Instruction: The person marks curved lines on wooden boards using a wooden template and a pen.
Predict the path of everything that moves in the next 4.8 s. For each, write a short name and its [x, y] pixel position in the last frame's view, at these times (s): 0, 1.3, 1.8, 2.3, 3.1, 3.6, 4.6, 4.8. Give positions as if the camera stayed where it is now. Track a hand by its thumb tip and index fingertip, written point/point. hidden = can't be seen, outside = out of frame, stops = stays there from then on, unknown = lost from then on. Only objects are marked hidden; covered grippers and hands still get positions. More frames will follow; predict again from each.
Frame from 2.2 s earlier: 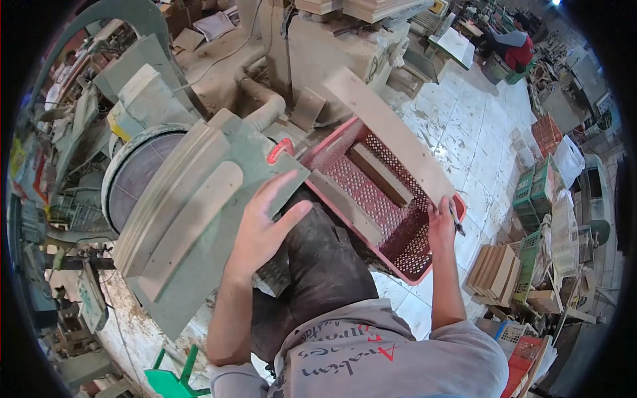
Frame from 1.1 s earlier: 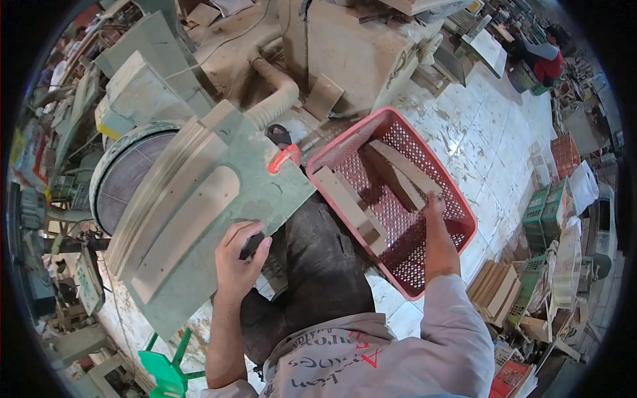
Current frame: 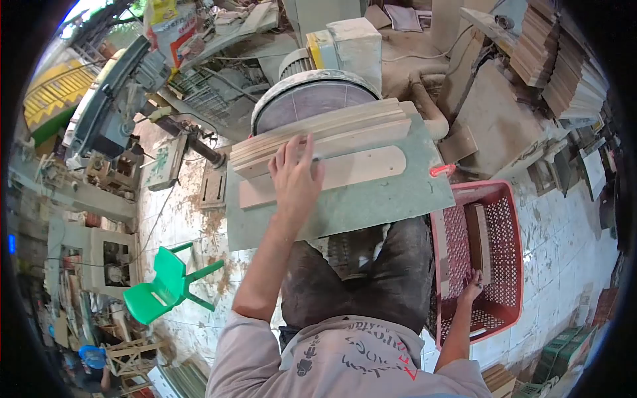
square-ended curved wooden board: [328, 147] [294, 201] [325, 212] [327, 221] [329, 216] [324, 229] stops
wooden template with a rounded end: [328, 173] [328, 173] [328, 173] [328, 173] [325, 178] [325, 210] [321, 214] [321, 213]
clear and black pen: [472, 280] [418, 262] [451, 251] [444, 230] [431, 183] [443, 212] [428, 214] [402, 213]
left hand: [318, 163]/[312, 141] [291, 212]/[282, 198] [243, 223]/[241, 213] [241, 239]/[248, 232] [232, 204]/[236, 200] [235, 235]/[238, 229] [248, 242]/[235, 215] [254, 250]/[252, 217]
right hand: [478, 271]/[477, 269] [396, 254]/[404, 230] [434, 228]/[437, 218] [428, 209]/[431, 202] [416, 166]/[413, 156] [426, 195]/[423, 184] [402, 214]/[409, 185] [388, 229]/[379, 193]

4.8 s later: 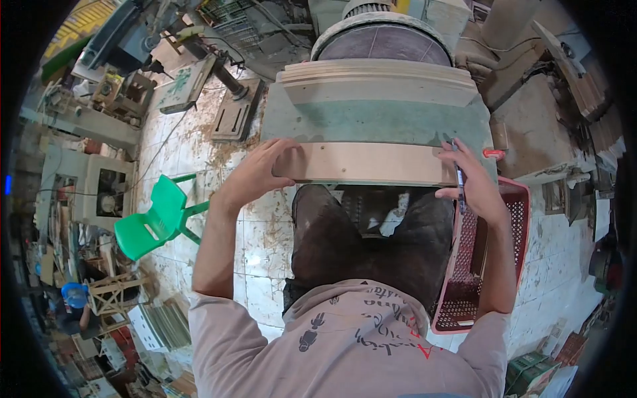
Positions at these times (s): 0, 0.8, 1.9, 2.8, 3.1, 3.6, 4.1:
clear and black pen: [460, 182] [458, 175] [484, 190] [459, 177] [458, 171] [458, 167] [485, 177]
left hand: [290, 186]/[297, 147] [287, 183]/[297, 150] [273, 161]/[275, 154] [292, 180]/[295, 151] [292, 181]/[298, 156] [293, 180]/[297, 154] [263, 151]/[264, 141]
right hand: [441, 195]/[442, 155] [442, 189]/[446, 160] [471, 168]/[476, 169] [445, 193]/[441, 155] [447, 189]/[442, 154] [449, 187]/[445, 153] [462, 171]/[469, 151]

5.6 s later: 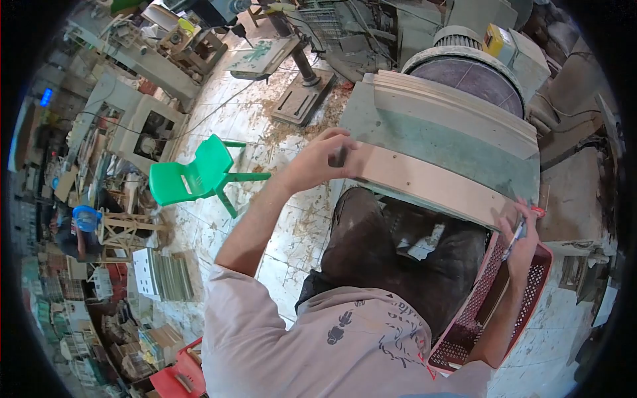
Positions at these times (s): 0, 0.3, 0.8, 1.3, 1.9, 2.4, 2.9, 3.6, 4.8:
square-ended curved wooden board: [426, 199] [419, 195] [420, 198] [430, 206] [436, 205] [448, 189] stops
wooden template with a rounded end: [430, 182] [423, 178] [425, 179] [442, 188] [450, 190] [472, 195] stops
clear and black pen: [515, 239] [498, 221] [500, 214] [528, 237] [520, 241] [529, 240] [530, 240] [543, 236] [539, 216]
left hand: [351, 168]/[351, 147] [345, 176]/[356, 152] [346, 175]/[358, 152] [347, 154]/[348, 148] [344, 154]/[348, 151] [451, 193]/[459, 177] [492, 231]/[505, 210] stops
right hand: [507, 217]/[521, 206] [481, 227]/[489, 195] [483, 226]/[495, 201] [521, 218]/[524, 217] [516, 220]/[520, 221] [531, 221]/[535, 219] [527, 223]/[536, 219] [536, 220]/[537, 212] [519, 202]/[520, 205]

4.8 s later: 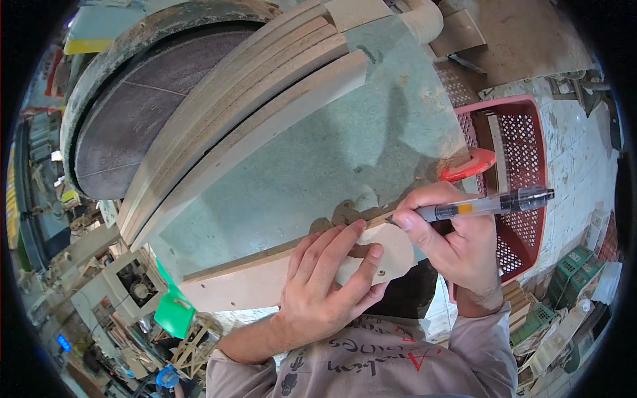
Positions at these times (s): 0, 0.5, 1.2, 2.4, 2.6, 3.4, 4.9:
clear and black pen: [470, 207] [477, 213] [489, 229] [476, 282] [476, 285] [467, 301] [468, 297]
right hand: [394, 221]/[405, 210] [400, 227]/[406, 217] [420, 235]/[425, 226] [423, 263]/[438, 250] [424, 267]/[438, 255] [414, 287]/[430, 277] [414, 280]/[429, 273]

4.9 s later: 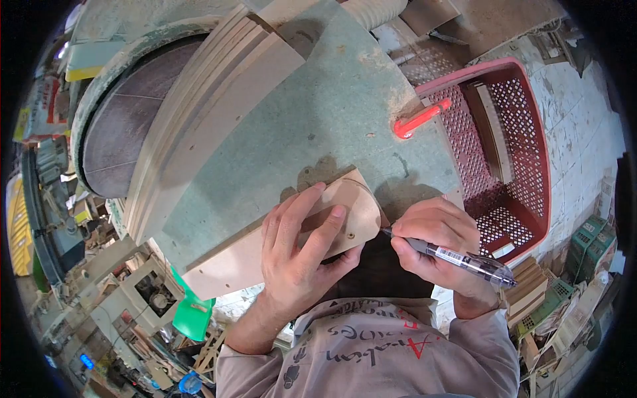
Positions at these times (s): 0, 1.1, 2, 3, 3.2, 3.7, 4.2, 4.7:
square-ended curved wooden board: [261, 224] [261, 224] [290, 229] [147, 326] [154, 348] [178, 367] [555, 197] [521, 155]
wooden template with a rounded end: [271, 248] [259, 255] [230, 198] [223, 189] stops
clear and black pen: [450, 257] [450, 210] [446, 181] [374, 335] [352, 364] [442, 350] [542, 276] hidden
left hand: [343, 243]/[342, 210] [348, 243]/[337, 215] [230, 239]/[208, 210] [204, 350]/[141, 312] [121, 349]/[98, 307] [172, 372]/[132, 323] [295, 249]/[293, 202] [311, 245]/[304, 211]
right hand: [391, 243]/[397, 230] [398, 184]/[395, 159] [404, 169]/[401, 144] [339, 335]/[338, 302] [315, 362]/[303, 331] [407, 344]/[415, 309] [554, 252]/[554, 242] [530, 188]/[530, 194]

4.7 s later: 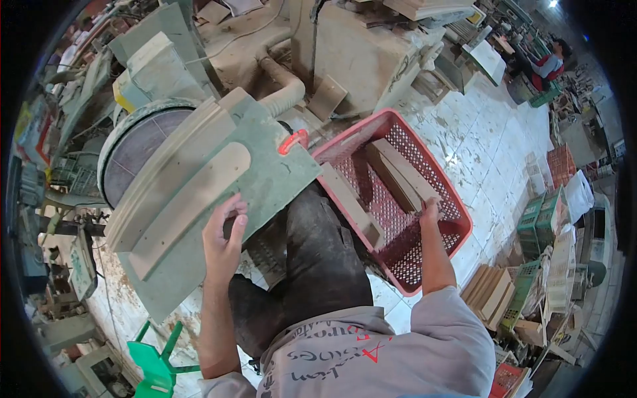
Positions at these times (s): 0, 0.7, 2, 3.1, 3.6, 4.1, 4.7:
square-ended curved wooden board: [407, 170] [406, 172] [388, 187] stops
square-ended curved wooden board: [174, 177] [174, 177] [174, 177] [91, 190] [158, 245] [195, 230] [210, 239]
clear and black pen: hidden hidden hidden hidden [293, 248] [330, 210] [296, 212]
left hand: [241, 217]/[236, 197] [249, 219]/[245, 204] [231, 211]/[226, 199] [109, 266]/[100, 252] [158, 274]/[146, 261] [131, 306]/[131, 298] [155, 305]/[154, 299]
right hand: [433, 196]/[438, 203] [429, 200]/[433, 201] [408, 217]/[408, 212] [389, 188]/[389, 180] [258, 250]/[261, 209] [292, 199]/[295, 180] [273, 198]/[272, 184]

